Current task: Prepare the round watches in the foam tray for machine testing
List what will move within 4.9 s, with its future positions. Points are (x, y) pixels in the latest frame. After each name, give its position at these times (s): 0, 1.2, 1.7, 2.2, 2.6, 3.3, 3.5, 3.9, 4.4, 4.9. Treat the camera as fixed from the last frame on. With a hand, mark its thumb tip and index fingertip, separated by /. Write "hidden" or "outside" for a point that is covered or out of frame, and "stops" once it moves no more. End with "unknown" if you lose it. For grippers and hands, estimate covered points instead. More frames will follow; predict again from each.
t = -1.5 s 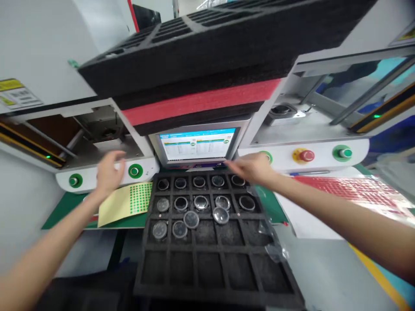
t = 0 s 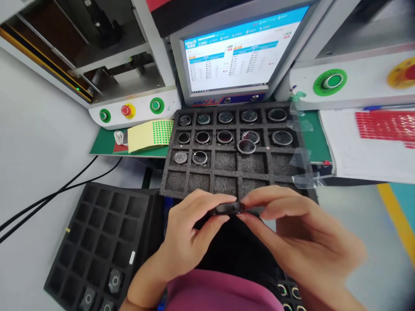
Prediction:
round black watch: (227, 208) (218, 209) (212, 184) (228, 173) (251, 183) (235, 178) (226, 160) stops
round black watch: (246, 146) (246, 146) (246, 146) (246, 146) (246, 146) (246, 146) (245, 145) (244, 145) (247, 171) (255, 185)
clear protective film: (306, 181) (306, 181) (306, 181) (308, 175) (269, 188) (240, 176) hidden hidden hidden hidden
left hand: (225, 216)/(238, 202) (215, 215)/(224, 201) (215, 185)/(214, 175) (241, 171)/(230, 170) (241, 164)/(256, 182) (237, 177)/(232, 176) (222, 160)/(222, 161) (229, 165)/(230, 163) (261, 178)/(256, 170) (235, 199)/(255, 190)
right hand: (243, 215)/(261, 226) (230, 209)/(231, 215) unknown

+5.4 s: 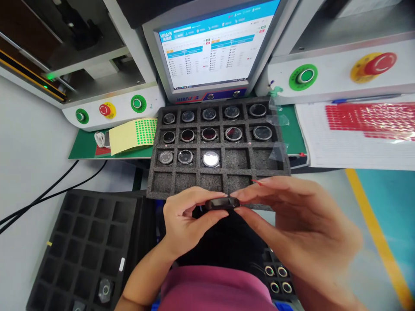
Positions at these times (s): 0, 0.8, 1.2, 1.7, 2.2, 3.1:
round black watch: (222, 203) (222, 207) (216, 186) (212, 179) (228, 182) (227, 186)
clear protective film: (278, 152) (278, 152) (278, 152) (279, 148) (246, 182) (231, 186)
left hand: (227, 210)/(228, 197) (228, 213)/(229, 201) (219, 187)/(221, 179) (223, 170)/(215, 174) (213, 173)/(233, 178) (236, 182)/(235, 183)
right hand: (238, 208)/(259, 184) (239, 209)/(250, 198) (260, 199)/(264, 199) (282, 141)/(310, 117) (251, 179)/(283, 144) (237, 185)/(262, 155)

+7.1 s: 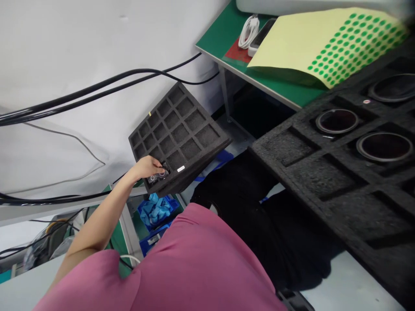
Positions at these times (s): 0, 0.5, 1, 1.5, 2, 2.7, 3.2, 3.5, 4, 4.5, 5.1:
round black watch: (152, 179) (152, 178) (254, 129) (409, 106) outside hidden hidden hidden hidden hidden hidden
round black watch: (163, 174) (162, 172) (266, 132) hidden hidden hidden hidden hidden hidden hidden hidden
left hand: (165, 171)/(161, 173) (168, 172)/(161, 176) (267, 136)/(253, 140) unknown

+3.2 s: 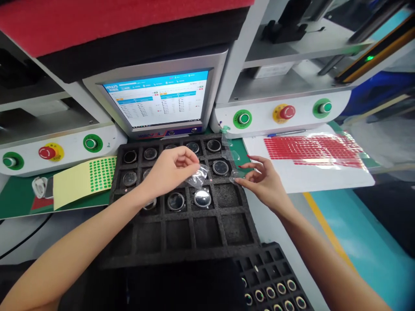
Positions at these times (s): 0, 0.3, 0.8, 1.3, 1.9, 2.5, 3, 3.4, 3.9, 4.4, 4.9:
round black watch: (171, 160) (172, 160) (172, 174) (165, 163) outside outside outside outside outside outside outside
clear protective film: (198, 176) (230, 194) (245, 206) (248, 211) stops
left hand: (201, 168)/(198, 167) (234, 187)/(231, 177) (176, 172)/(179, 166) (169, 167)/(167, 162) (168, 291)/(183, 263) outside/(153, 296) outside/(152, 296) outside/(151, 297) outside/(149, 289) outside/(154, 293) (137, 296)/(172, 278)
right hand: (234, 177)/(249, 159) (251, 188)/(272, 168) (251, 203)/(265, 183) (275, 212)/(287, 201) outside outside outside outside outside outside (183, 284)/(183, 279)

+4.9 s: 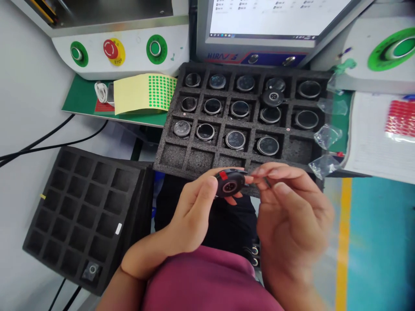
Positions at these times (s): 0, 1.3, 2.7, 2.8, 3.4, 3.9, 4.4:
round black watch: (230, 183) (262, 207) (259, 187) (268, 188) (272, 194) (284, 210) (270, 193)
left hand: (220, 175)/(252, 177) (258, 211)/(268, 196) (266, 196)/(254, 190) (272, 198)/(259, 188) (266, 201)/(262, 189) (271, 208)/(274, 202) (269, 199)/(270, 187)
right hand: (271, 182)/(271, 179) (269, 201)/(272, 204) (271, 191)/(257, 177) (274, 191)/(260, 178) (274, 196)/(268, 187) (289, 202)/(286, 208) (280, 192)/(273, 183)

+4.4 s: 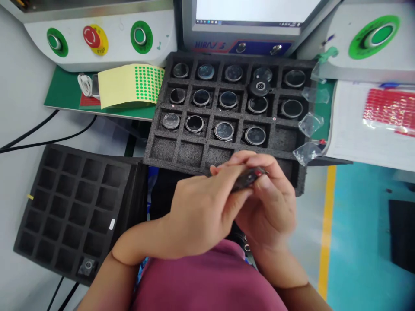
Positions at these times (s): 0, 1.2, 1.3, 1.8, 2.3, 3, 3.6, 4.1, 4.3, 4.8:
round black watch: (248, 178) (186, 109) (188, 109) (183, 108) stops
round black watch: (261, 86) (261, 86) (261, 86) (261, 86) (261, 86) (261, 86) (260, 83) (225, 167) stops
left hand: (247, 183)/(249, 172) (182, 110)/(174, 98) (184, 111)/(176, 98) (243, 198)/(238, 199) (247, 203)/(242, 206) (224, 165)/(238, 166) (221, 162)/(226, 165) (237, 171)/(255, 169) (235, 170)/(253, 158) (238, 177)/(253, 167)
right hand: (257, 175)/(249, 168) (221, 202)/(219, 206) (229, 200)/(228, 206) (238, 198)/(237, 201) (235, 202)/(242, 203) (350, 95)/(349, 88) (253, 95)/(267, 54) (236, 188)/(233, 193) (231, 180)/(241, 181) (237, 174)/(266, 135)

